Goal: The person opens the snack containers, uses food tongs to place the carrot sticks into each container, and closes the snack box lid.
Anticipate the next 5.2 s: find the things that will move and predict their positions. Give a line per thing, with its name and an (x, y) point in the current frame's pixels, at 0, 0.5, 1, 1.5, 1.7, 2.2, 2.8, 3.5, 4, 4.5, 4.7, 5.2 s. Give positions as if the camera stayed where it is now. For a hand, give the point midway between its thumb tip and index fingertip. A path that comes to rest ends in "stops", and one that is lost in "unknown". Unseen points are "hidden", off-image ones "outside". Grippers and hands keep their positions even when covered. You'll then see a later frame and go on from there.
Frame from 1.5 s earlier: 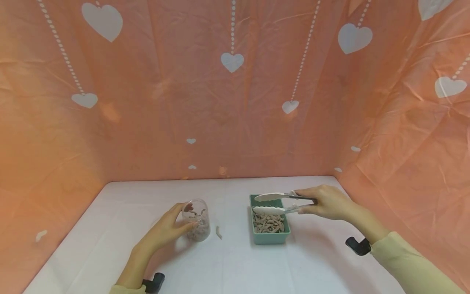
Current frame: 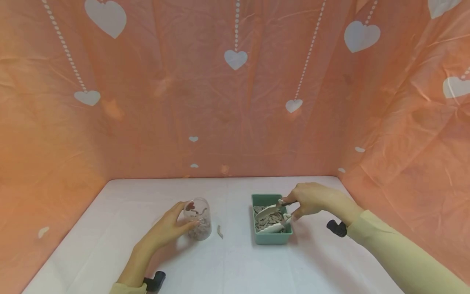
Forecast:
white-tipped metal food tongs: (285, 212) (285, 212) (285, 215) (287, 217) (289, 216) (294, 215) (299, 211) (301, 204) (298, 202) (286, 199) (279, 196) (258, 195)
bunch of brownish snack sticks: hidden hidden (267, 223) (267, 223) (267, 222) (267, 218) (268, 210) (268, 202) (265, 200) (251, 197) (245, 196) (224, 196)
right hand: (285, 212) (285, 215) (287, 217) (289, 218) (291, 217) (297, 215) (303, 212) (305, 206) (303, 205) (291, 201) (285, 198) (265, 196)

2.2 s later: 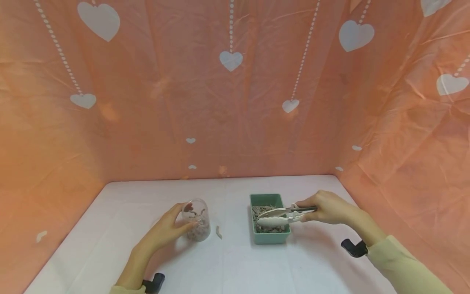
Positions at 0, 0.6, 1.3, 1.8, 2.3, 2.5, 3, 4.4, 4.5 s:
white-tipped metal food tongs: (292, 214) (297, 210) (299, 203) (296, 201) (283, 199) (276, 196) (256, 195) (224, 203) (224, 203)
bunch of brownish snack sticks: (265, 218) (266, 210) (266, 202) (263, 200) (249, 197) (242, 197) (222, 197) (194, 207) (194, 207)
right hand: (295, 214) (300, 211) (303, 205) (301, 204) (289, 200) (282, 198) (262, 196) (229, 202) (229, 202)

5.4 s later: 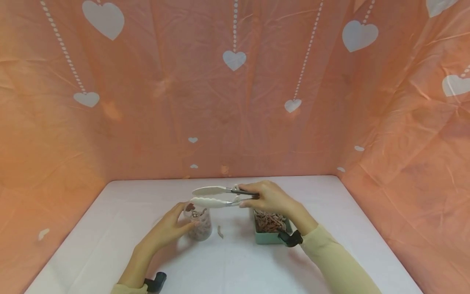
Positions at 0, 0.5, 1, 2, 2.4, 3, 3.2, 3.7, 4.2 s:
white-tipped metal food tongs: (231, 196) (255, 193) (283, 197) (289, 207) (284, 207) stops
right hand: (236, 197) (261, 194) (286, 198) (288, 206) stops

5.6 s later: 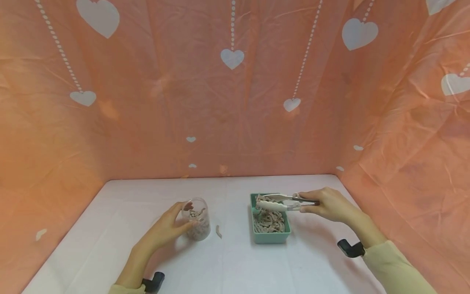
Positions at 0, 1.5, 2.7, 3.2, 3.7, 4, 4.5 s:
white-tipped metal food tongs: (292, 203) (291, 196) (258, 188) (240, 188) (225, 194) (222, 197) (221, 199)
bunch of brownish snack sticks: (264, 200) (261, 192) (228, 187) (208, 189) (194, 198) (192, 202) (192, 205)
right hand: (296, 203) (296, 197) (264, 188) (247, 188) (231, 194) (226, 197) (225, 199)

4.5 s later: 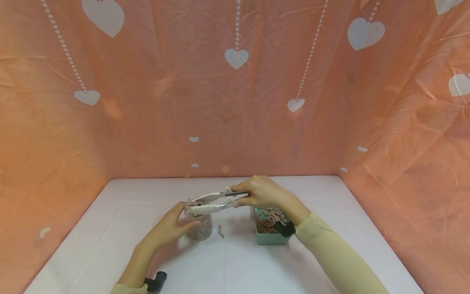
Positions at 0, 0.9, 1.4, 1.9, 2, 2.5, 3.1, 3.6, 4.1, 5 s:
white-tipped metal food tongs: (224, 199) (230, 198) (257, 191) (290, 188) (297, 189) (314, 193) (324, 204) (328, 212) (327, 216) (324, 217)
right hand: (228, 199) (235, 197) (259, 190) (289, 188) (293, 189) (312, 194) (323, 203) (328, 212) (327, 216) (326, 205)

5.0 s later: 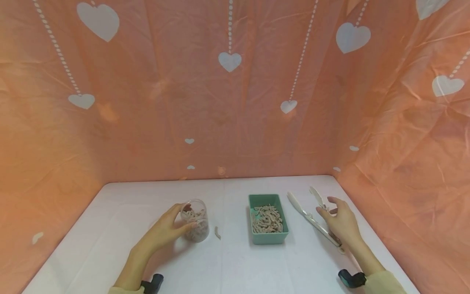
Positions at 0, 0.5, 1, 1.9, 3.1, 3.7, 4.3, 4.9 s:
clear round jar lid: hidden hidden hidden hidden (162, 225) (161, 225) (170, 206) (189, 207)
left hand: (189, 214) (189, 214) (190, 214) (171, 209) (160, 228) (160, 224) (173, 205) (189, 206)
right hand: (320, 204) (298, 192) (263, 191) (218, 201) (197, 214) stops

